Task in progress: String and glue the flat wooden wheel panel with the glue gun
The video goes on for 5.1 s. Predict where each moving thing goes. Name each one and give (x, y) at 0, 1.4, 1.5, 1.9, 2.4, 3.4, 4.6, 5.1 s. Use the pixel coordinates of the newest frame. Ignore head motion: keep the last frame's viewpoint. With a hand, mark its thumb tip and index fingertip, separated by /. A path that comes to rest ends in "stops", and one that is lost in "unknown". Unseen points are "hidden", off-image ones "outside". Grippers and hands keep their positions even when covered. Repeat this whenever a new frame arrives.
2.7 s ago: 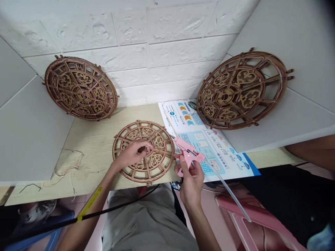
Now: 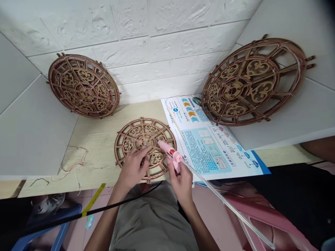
pink hot glue gun: (172, 154) (175, 155) (175, 161) (169, 163) (168, 162) (169, 161) (167, 163) (158, 166)
left hand: (146, 158)/(153, 147) (139, 150)/(141, 151) stops
right hand: (168, 161)/(169, 154) (170, 162)/(172, 157) (170, 167)/(172, 161) (168, 171)/(167, 165) (167, 169)/(167, 161) (167, 168)/(168, 162) (168, 171)/(170, 161) (159, 174)/(159, 170)

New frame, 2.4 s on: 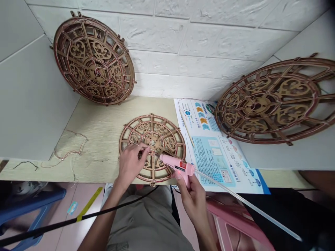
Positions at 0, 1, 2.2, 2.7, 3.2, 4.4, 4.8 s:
pink hot glue gun: (179, 167) (180, 166) (179, 168) (170, 170) (169, 171) (190, 187) (209, 168)
right hand: (176, 173)/(175, 164) (177, 173)/(174, 166) (177, 177)/(178, 165) (168, 179)/(167, 173) (165, 181)/(165, 170) (181, 207)/(184, 186) unknown

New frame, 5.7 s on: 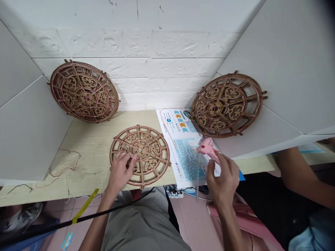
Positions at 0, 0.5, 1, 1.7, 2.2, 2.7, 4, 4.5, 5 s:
left hand: (135, 156)/(134, 163) (134, 159)/(133, 163) (134, 161)/(134, 163) (134, 157)/(133, 159) (136, 154)/(135, 156) (138, 156)/(138, 157) (132, 159)/(132, 159) (131, 159)/(131, 160) (135, 154)/(132, 157)
right hand: (209, 161)/(210, 150) (151, 166)/(147, 157) (149, 167)/(143, 158) (145, 171)/(142, 161) stops

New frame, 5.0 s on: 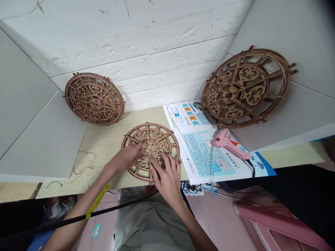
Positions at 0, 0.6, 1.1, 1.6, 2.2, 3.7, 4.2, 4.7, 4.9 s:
left hand: (143, 151)/(141, 155) (144, 156)/(143, 159) (143, 154)/(141, 160) (146, 155)/(142, 160) (149, 151)/(147, 152) (151, 153)/(147, 152) (151, 150)/(147, 149) stops

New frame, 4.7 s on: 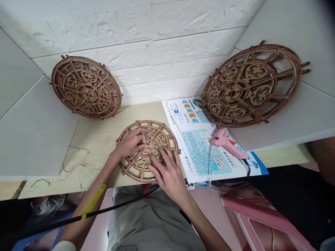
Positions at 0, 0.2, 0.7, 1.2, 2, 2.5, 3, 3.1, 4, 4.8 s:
right hand: (152, 167)/(150, 157) (152, 167)/(150, 157) (153, 167)/(150, 156) (154, 167)/(151, 156) (155, 166)/(152, 154) (155, 165)/(152, 155) (155, 166)/(152, 154) (155, 166)/(153, 154) (160, 165)/(156, 156) (156, 166)/(152, 157)

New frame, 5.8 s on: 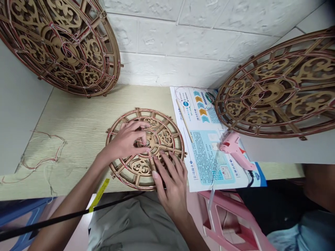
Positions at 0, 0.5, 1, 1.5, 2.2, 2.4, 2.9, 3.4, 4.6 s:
right hand: (158, 171)/(154, 158) (161, 152)/(158, 139) (154, 155)/(153, 140) (153, 155)/(152, 139) (153, 150)/(157, 132) (150, 153)/(158, 134) (150, 155)/(156, 134) (148, 157)/(148, 133) (148, 157)/(147, 137)

